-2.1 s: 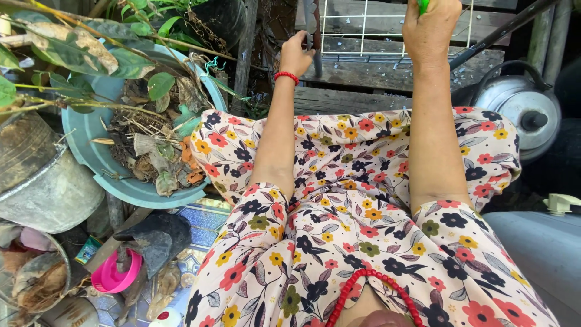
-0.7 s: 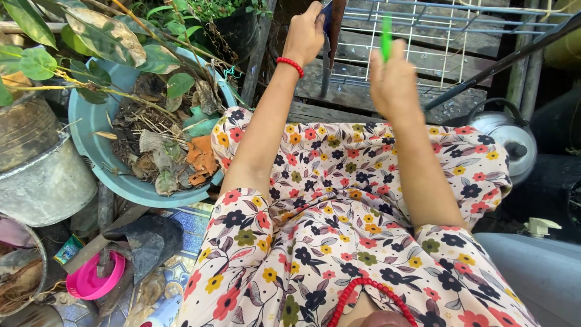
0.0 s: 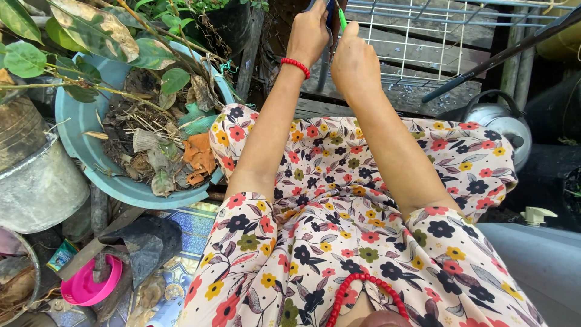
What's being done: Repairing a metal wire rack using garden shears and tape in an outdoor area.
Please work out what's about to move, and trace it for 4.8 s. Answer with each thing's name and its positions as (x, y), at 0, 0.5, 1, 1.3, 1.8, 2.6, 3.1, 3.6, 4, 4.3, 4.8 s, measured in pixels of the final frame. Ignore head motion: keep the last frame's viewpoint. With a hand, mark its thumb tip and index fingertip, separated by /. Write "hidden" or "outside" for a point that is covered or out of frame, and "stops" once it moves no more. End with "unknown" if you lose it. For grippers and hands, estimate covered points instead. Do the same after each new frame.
green utility knife: (342, 19) (338, 18) (334, 21) (337, 22) (334, 24) (335, 31) (332, 42) (333, 35) (332, 42) (333, 42) (333, 50)
long blue plastic strip: (330, 15) (328, 16) (325, 17) (328, 14) (327, 18) (324, 22) (319, 31) (312, 27) (311, 31) (316, 33) (300, 33)
left hand: (326, 11)/(328, 1) (322, 16)/(321, 14) (319, 15)/(319, 16) (321, 12)/(323, 10) (322, 11)/(322, 11) (316, 19)/(320, 11) (309, 22)/(310, 18) (301, 28)/(303, 23) (300, 32)/(301, 30) (302, 32)/(303, 29) (288, 35)/(290, 35)
right hand: (345, 47)/(352, 39) (343, 44)/(349, 35) (343, 46)/(348, 36) (340, 46)/(347, 38) (342, 46)/(347, 38) (345, 49)/(346, 44) (342, 49)/(345, 47) (345, 51)/(347, 46) (343, 53)/(345, 52) (342, 55)/(345, 54) (343, 65)/(347, 60)

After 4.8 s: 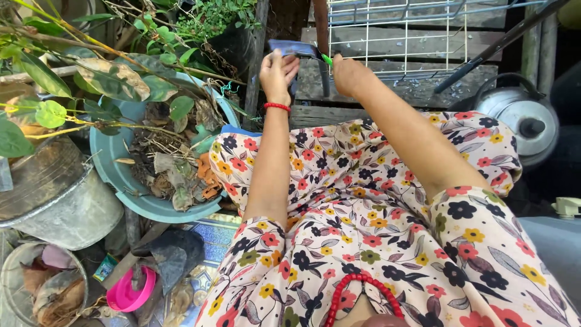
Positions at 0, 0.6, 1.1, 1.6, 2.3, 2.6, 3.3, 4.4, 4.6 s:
green utility knife: (327, 60) (332, 64) (330, 64) (333, 69) (330, 66) (327, 65) (333, 70) (334, 68) (334, 75)
long blue plastic strip: (292, 48) (302, 36) (303, 39) (301, 43) (302, 44) (302, 48) (296, 48) (297, 65) (290, 72)
left hand: (281, 52)/(283, 51) (312, 49)/(309, 48) (310, 53)/(309, 54) (308, 54)/(307, 53) (309, 55)/(307, 57) (310, 56)/(308, 58) (303, 57)/(302, 60) (305, 66)/(305, 76) (293, 70)/(296, 78)
right hand: (338, 74)/(342, 67) (335, 75)/(345, 69) (341, 80)/(343, 72) (331, 80)/(343, 79) (328, 77)/(339, 77) (333, 83)/(337, 76) (342, 82)/(343, 78) stops

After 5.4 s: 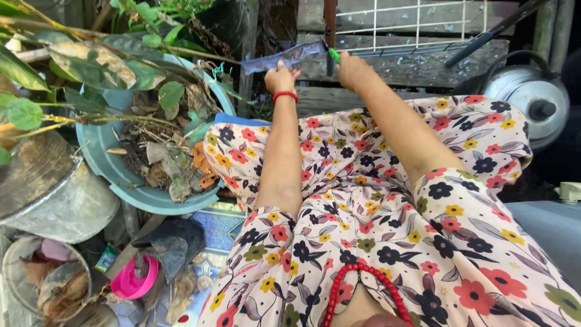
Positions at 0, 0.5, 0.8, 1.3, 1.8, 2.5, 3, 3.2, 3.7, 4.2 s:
green utility knife: (334, 56) (332, 56) (331, 58) (334, 56) (334, 51) (328, 56) (369, 82) (427, 57) outside (561, 124)
long blue plastic strip: (282, 58) (278, 29) (268, 56) (275, 82) (275, 83) (271, 87) (275, 102) (328, 76) hidden hidden
left hand: (281, 57)/(286, 62) (311, 27)/(312, 19) (318, 52)/(303, 44) (316, 62)/(314, 54) (318, 55)/(315, 55) (306, 57)/(309, 56) (313, 79)/(313, 74) (325, 78)/(327, 74) outside (329, 71)/(306, 65)
right hand: (339, 65)/(346, 60) (333, 66)/(341, 62) (332, 66)/(341, 63) (334, 67)/(343, 69) (349, 76)/(343, 65) (330, 72)/(339, 71) (370, 90)/(380, 92) (424, 73)/(432, 80) outside outside/(580, 110)

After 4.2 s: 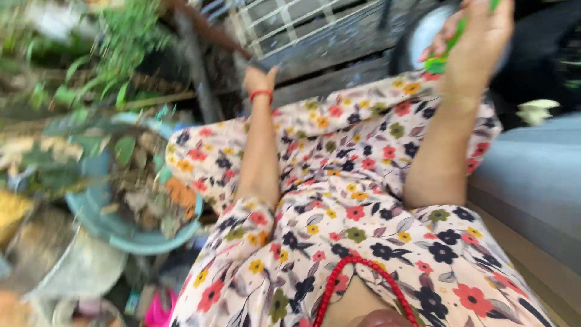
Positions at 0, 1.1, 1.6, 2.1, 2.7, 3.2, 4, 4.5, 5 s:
green utility knife: (458, 32) (407, 30) (404, 24) (403, 29) (384, 33) (316, 69) (270, 53) (265, 52) (269, 57)
short blue-grey plastic scrap: hidden (254, 62) (261, 60) (262, 66) (259, 66) (256, 67) (268, 63) (263, 59) (265, 66)
left hand: (278, 69)/(257, 72) (258, 62)/(258, 58) (275, 49)/(264, 59) (269, 64)/(265, 61) (268, 60)/(261, 64) (258, 61)/(254, 65) (262, 62)/(263, 64) (261, 65)/(261, 66) (257, 68)/(257, 67)
right hand: outside/(469, 12) (390, 13)/(387, 35) (388, 13)/(390, 18) (386, 18)/(388, 21) (368, 28)/(373, 25) (317, 79)/(332, 73) (278, 60)/(287, 51) (281, 54)/(281, 49) (278, 55)/(283, 50)

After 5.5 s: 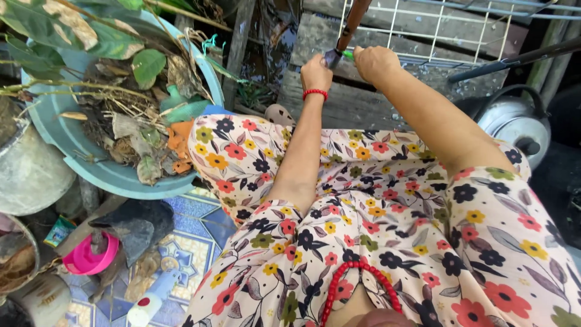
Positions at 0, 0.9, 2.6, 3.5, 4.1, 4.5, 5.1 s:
green utility knife: (348, 55) (348, 63) outside (567, 86) (509, 81) (503, 87) (501, 85)
left hand: (325, 63)/(324, 64) (321, 73)/(322, 74) (365, 47)/(356, 60) (353, 59)/(359, 67) outside (412, 2)/(418, 2) (407, 4)/(413, 1)
right hand: (358, 64)/(363, 59) (362, 76)/(363, 73) outside (543, 87)/(540, 92) (490, 95)/(492, 97) (486, 99)/(489, 101) (483, 98)/(485, 101)

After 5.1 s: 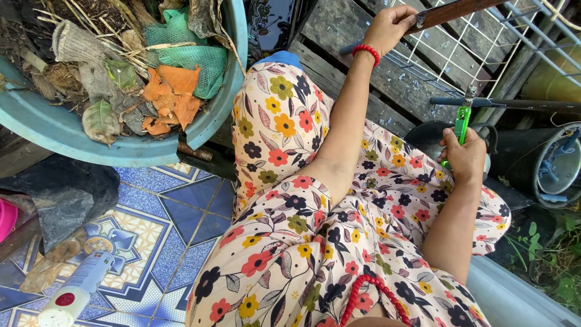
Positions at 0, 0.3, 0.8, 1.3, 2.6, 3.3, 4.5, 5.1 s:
green utility knife: (462, 123) (460, 124) (462, 124) (458, 123) (451, 132) (452, 131) (444, 130) (432, 112)
left hand: (414, 17)/(418, 16) (414, 16)/(419, 15) (411, 15)/(418, 10) (404, 11)/(409, 8) (372, 6)/(379, 1) outside outside outside
right hand: (446, 129)/(445, 132) (445, 131)/(445, 133) (447, 130)/(447, 132) (443, 132)/(445, 135) (442, 142)/(448, 147) (442, 143)/(447, 143) (435, 142)/(440, 142) (422, 121)/(429, 118)

